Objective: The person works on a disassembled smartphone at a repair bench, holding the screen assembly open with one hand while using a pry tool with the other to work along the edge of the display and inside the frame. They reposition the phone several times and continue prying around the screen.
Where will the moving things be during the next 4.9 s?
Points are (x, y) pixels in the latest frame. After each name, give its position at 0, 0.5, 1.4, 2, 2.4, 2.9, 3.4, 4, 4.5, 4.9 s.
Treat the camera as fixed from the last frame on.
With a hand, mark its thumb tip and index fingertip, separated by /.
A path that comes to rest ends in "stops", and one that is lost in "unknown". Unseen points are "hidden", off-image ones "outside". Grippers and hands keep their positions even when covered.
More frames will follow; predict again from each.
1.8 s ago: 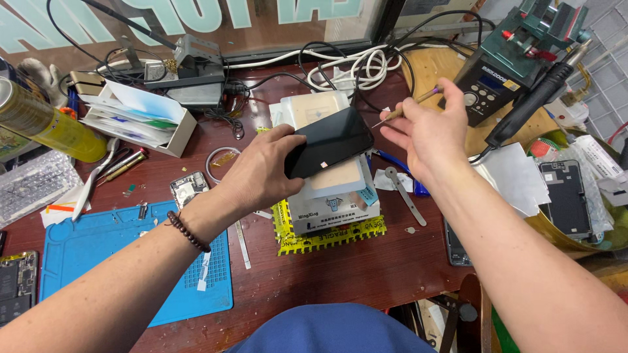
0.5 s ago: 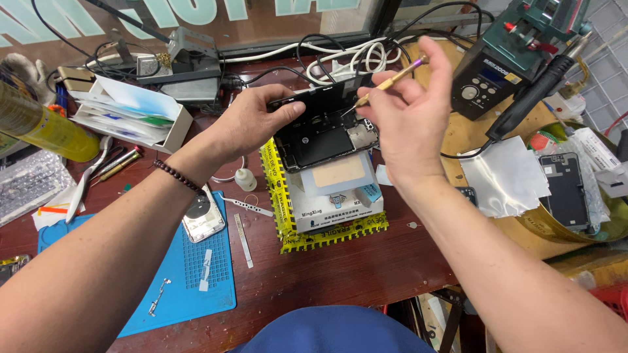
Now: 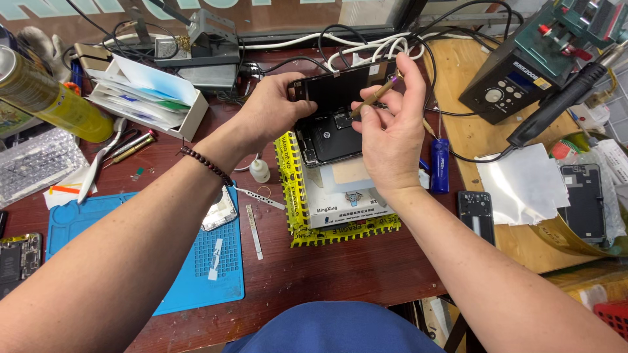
brass screwdriver with purple cap: (375, 96) (378, 91) (367, 99) (364, 100) (353, 98) (354, 97) (354, 98) (360, 94) (386, 127) (355, 139)
right hand: (367, 108)/(401, 58) (373, 100)/(403, 51) (360, 109)/(385, 62) (357, 110)/(379, 62) (343, 116)/(356, 68) (350, 109)/(351, 68) (349, 111)/(351, 72) (354, 101)/(365, 61) (378, 135)/(374, 121) (349, 144)/(346, 124)

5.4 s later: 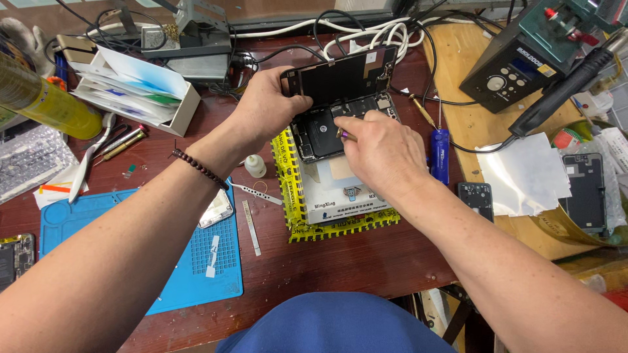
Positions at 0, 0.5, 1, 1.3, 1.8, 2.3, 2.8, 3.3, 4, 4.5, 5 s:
brass screwdriver with purple cap: (348, 135) (372, 90) (371, 85) (373, 85) (374, 85) (366, 87) (355, 89) (357, 88) (350, 90) stops
left hand: (311, 102)/(309, 97) (314, 100)/(313, 92) (318, 98)/(319, 86) stops
right hand: (348, 139)/(339, 123) (385, 75)/(383, 75) (357, 89)/(393, 37) (360, 91)/(393, 41) (360, 93)/(392, 43) (354, 97)/(376, 51) (347, 99)/(358, 53) (343, 99)/(363, 54) (338, 102)/(350, 64) (341, 97)/(345, 60) (345, 99)/(345, 64)

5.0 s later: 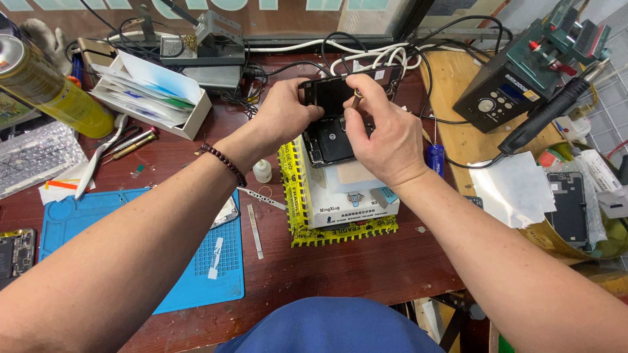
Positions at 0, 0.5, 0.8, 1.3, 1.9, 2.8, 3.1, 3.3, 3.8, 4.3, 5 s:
black smartphone with hinged-open screen: (339, 118) (349, 116) (346, 115) (347, 115) (347, 114) (346, 117) (348, 115) (349, 115) (353, 106) (376, 85) (384, 89)
brass screwdriver with purple cap: (355, 102) (415, 95) (376, 131) (342, 146) (341, 146) (391, 200) (393, 190) (389, 199) hidden hidden hidden
left hand: (324, 113)/(325, 102) (319, 110)/(319, 103) (312, 109)/(314, 100) (310, 108)/(312, 99) (310, 110)/(312, 101) (287, 62)/(307, 88) (286, 63)/(311, 92) (305, 95)/(306, 97) (305, 123)/(308, 107) (332, 116)/(329, 104) (341, 121)/(344, 101)
right hand: (350, 111)/(352, 79) (420, 85)/(447, 62) (367, 140)/(364, 123) (331, 151)/(334, 128) (331, 149)/(335, 125) (384, 188)/(388, 187) (383, 192)/(394, 183) (395, 157)/(395, 161) (390, 125)/(389, 126) (383, 97)/(395, 72) (377, 108)/(398, 81)

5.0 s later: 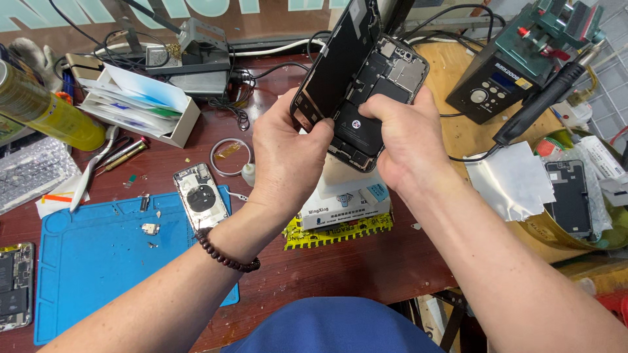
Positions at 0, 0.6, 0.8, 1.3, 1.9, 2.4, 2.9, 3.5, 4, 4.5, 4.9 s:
black smartphone with hinged-open screen: (357, 88) (335, 112) (330, 120) (342, 133) (323, 136) stops
brass screwdriver with green cap: (125, 158) (125, 158) (125, 158) (125, 158) (125, 158) (131, 143) (136, 128) (152, 128) (179, 130) (202, 85) (329, 88)
silver screwdriver with red cap: (123, 153) (123, 153) (123, 153) (123, 153) (123, 153) (130, 142) (136, 132) (137, 133) (160, 138) (145, 159) (131, 179)
left hand: (327, 121)/(329, 101) (299, 126)/(306, 113) (294, 123)/(301, 110) (314, 137)/(308, 120) (212, 129)/(208, 130) (160, 159)/(162, 148) (164, 139)/(156, 139) (181, 138)/(177, 138) (172, 147)/(160, 152) (193, 119)/(211, 125) (291, 110)/(294, 97)
right hand: (364, 106)/(385, 77) (371, 126)/(373, 126) (362, 136)/(367, 135) (387, 145)/(386, 132) (301, 96)/(295, 87) (246, 140)/(242, 134) (211, 145)/(208, 141) (195, 159)/(200, 141) (201, 132)/(205, 120) (240, 78)/(262, 29) (332, 67)/(355, 42)

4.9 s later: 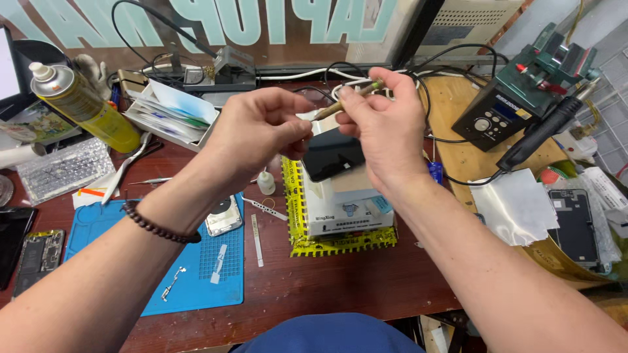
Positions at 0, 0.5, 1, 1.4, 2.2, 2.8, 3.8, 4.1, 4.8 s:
black smartphone with hinged-open screen: (336, 154) (344, 144) (344, 144) (339, 138) (330, 135) (330, 134) (323, 136) (322, 136) (332, 132)
brass screwdriver with green cap: (341, 103) (399, 150) (405, 146) (420, 104) (361, 120) (357, 121) (341, 120) (342, 122) (375, 115)
left hand: (307, 125)/(310, 114) (319, 182)/(316, 137) (320, 171)/(313, 146) (310, 121)/(308, 123) (307, 136)/(308, 126) stops
right hand: (346, 90)/(368, 70) (387, 134)/(381, 139) (393, 125)/(388, 130) (414, 97)/(418, 92) (352, 124)/(367, 90) (349, 124)/(359, 90) (331, 137)/(332, 98) (329, 138)/(332, 101) (365, 125)/(387, 84)

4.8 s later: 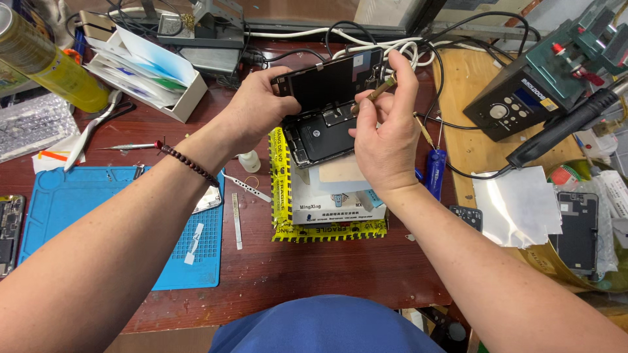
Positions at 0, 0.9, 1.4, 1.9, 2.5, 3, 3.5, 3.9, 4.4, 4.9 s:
brass screwdriver with green cap: (376, 94) (374, 93) (361, 88) (369, 86) (356, 97) (355, 99) (336, 102) (345, 97) stops
right hand: (366, 101)/(395, 55) (364, 101)/(389, 55) (347, 103)/(364, 55) (355, 96)/(376, 50) (343, 105)/(364, 59) (343, 106)/(362, 61) (325, 117)/(331, 74) (335, 111)/(343, 68) (328, 105)/(338, 65) (332, 104)/(342, 67)

